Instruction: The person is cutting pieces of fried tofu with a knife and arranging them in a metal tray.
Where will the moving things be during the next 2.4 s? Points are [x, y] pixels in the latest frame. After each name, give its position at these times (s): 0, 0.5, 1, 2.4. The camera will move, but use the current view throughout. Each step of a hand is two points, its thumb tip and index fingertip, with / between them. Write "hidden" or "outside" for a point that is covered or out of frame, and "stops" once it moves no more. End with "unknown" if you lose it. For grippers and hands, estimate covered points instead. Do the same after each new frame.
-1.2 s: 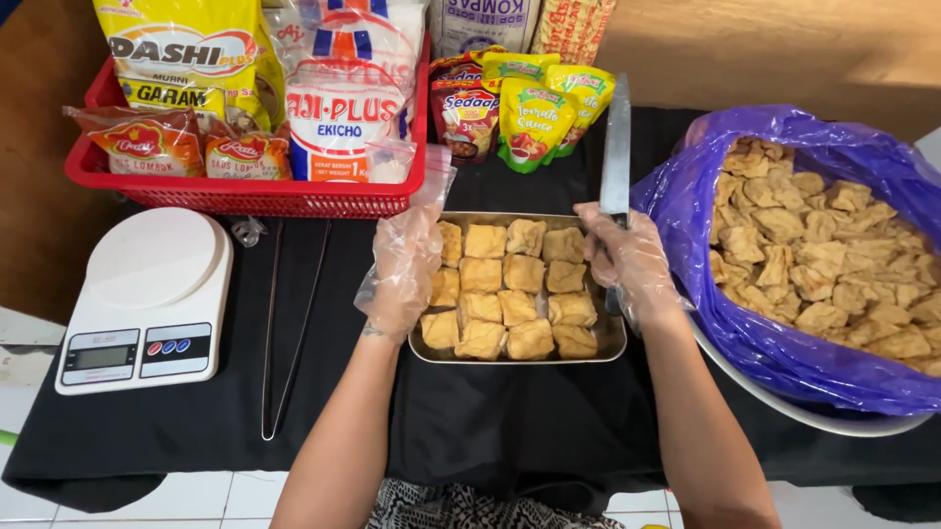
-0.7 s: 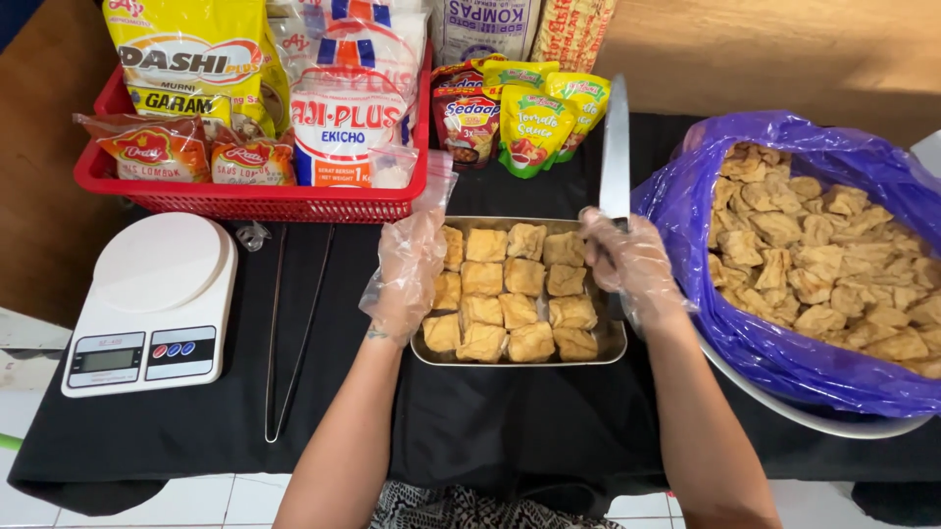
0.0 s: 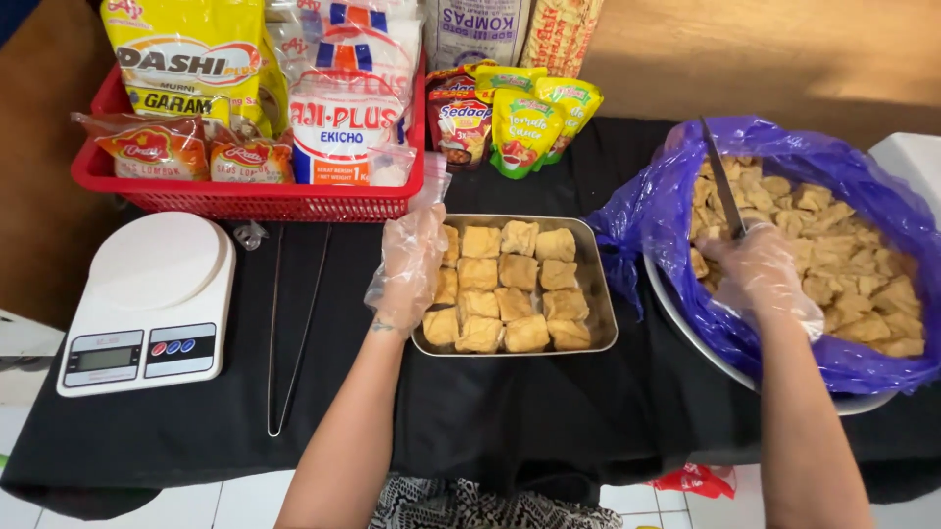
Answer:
large kitchen knife with black handle: [728, 201] [795, 161] [632, 142] [554, 238]
piece of fried tofu: hidden [725, 215] [560, 198] [518, 248]
left hand: [417, 230]/[430, 223] [490, 215]/[479, 226] [514, 190]/[545, 174] [522, 247]/[534, 235]
right hand: [697, 241]/[721, 248] [713, 222]/[737, 207] [541, 199]/[569, 185] [534, 310]/[563, 258]

